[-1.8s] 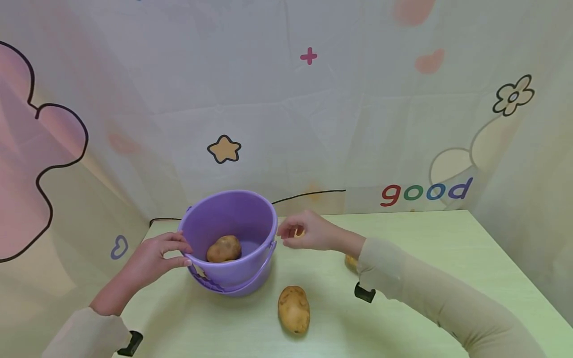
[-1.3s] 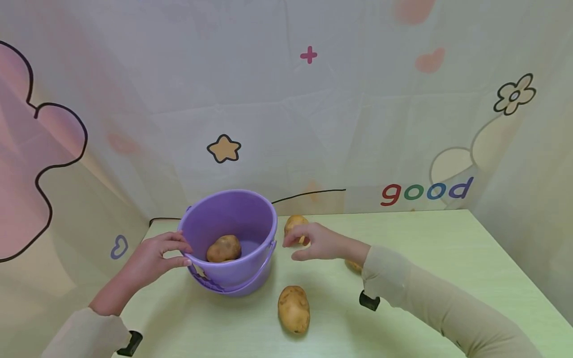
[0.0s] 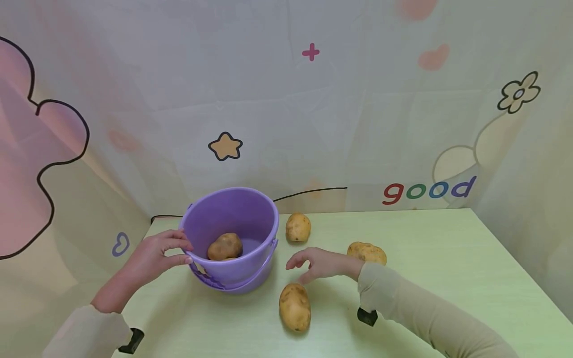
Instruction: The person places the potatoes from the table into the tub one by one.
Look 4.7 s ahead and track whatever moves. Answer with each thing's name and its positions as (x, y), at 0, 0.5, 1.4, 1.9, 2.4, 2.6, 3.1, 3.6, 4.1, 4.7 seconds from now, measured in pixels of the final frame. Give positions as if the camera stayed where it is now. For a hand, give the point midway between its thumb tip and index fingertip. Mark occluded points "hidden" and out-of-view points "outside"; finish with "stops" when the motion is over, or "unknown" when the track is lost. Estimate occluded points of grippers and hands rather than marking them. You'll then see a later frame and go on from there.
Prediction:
large oblong yellow potato: (295, 308) (295, 308) (294, 308) (293, 309) (294, 310) (294, 311) (294, 312) (294, 311) (294, 305) (297, 290)
right hand: (295, 270) (295, 277) (296, 286) (296, 288) (298, 290) (299, 290) (300, 288) (300, 288) (301, 282) (304, 268)

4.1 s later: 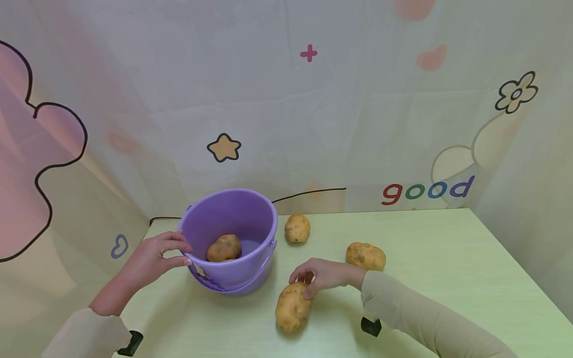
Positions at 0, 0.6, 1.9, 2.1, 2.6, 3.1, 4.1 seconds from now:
large oblong yellow potato: (294, 306) (296, 291) (298, 256) (296, 253) (291, 236) (279, 222) (259, 209)
right hand: (300, 284) (303, 269) (305, 237) (304, 234) (300, 219) (291, 207) (274, 197)

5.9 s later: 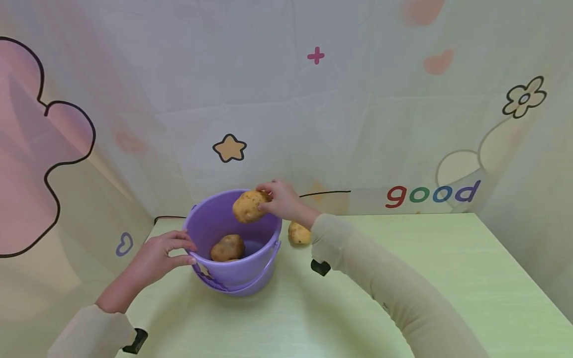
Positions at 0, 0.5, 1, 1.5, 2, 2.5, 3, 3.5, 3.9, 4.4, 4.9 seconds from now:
large oblong yellow potato: (251, 206) (254, 217) (254, 248) stops
right hand: (262, 198) (262, 200) (265, 199) (276, 195) (284, 198) (290, 204) (296, 210) (298, 215) (299, 218) stops

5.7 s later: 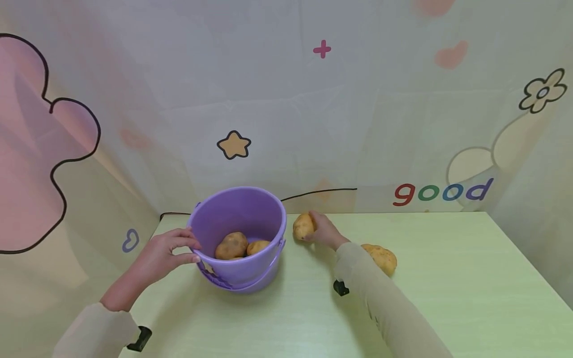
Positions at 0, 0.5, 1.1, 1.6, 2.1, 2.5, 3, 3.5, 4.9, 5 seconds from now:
smaller oval yellow potato: (305, 227) (305, 227) (306, 228) (304, 233) (297, 238) (297, 239) (297, 238) (298, 237) (304, 226) (305, 226)
right hand: (309, 221) (308, 221) (309, 223) (310, 224) (307, 226) (300, 229) (299, 231) (301, 231) (309, 222) (310, 221)

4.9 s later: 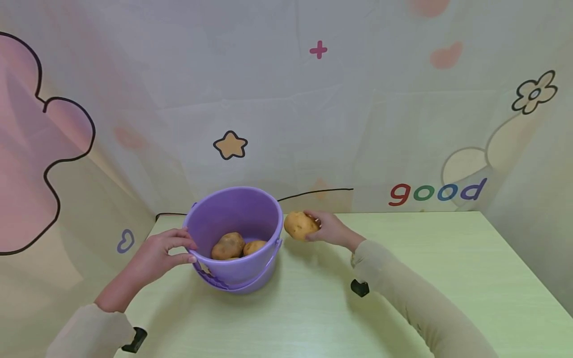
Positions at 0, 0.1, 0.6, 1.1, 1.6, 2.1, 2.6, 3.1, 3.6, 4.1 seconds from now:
smaller oval yellow potato: (301, 226) (302, 226) (302, 224) (302, 220) (304, 212) (305, 204) (302, 196) (292, 191) (278, 193) (266, 196)
right hand: (306, 221) (306, 221) (306, 219) (308, 215) (309, 210) (310, 201) (308, 194) (298, 189) (284, 190) (274, 192)

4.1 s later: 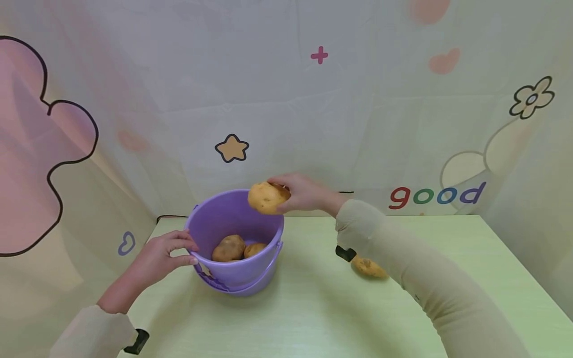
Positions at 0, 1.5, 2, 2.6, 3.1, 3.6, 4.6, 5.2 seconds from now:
smaller oval yellow potato: (268, 198) (252, 203) (249, 202) (246, 227) stops
right hand: (275, 195) (259, 200) (256, 200) (258, 201) (264, 199) (271, 200) (290, 196) (299, 198)

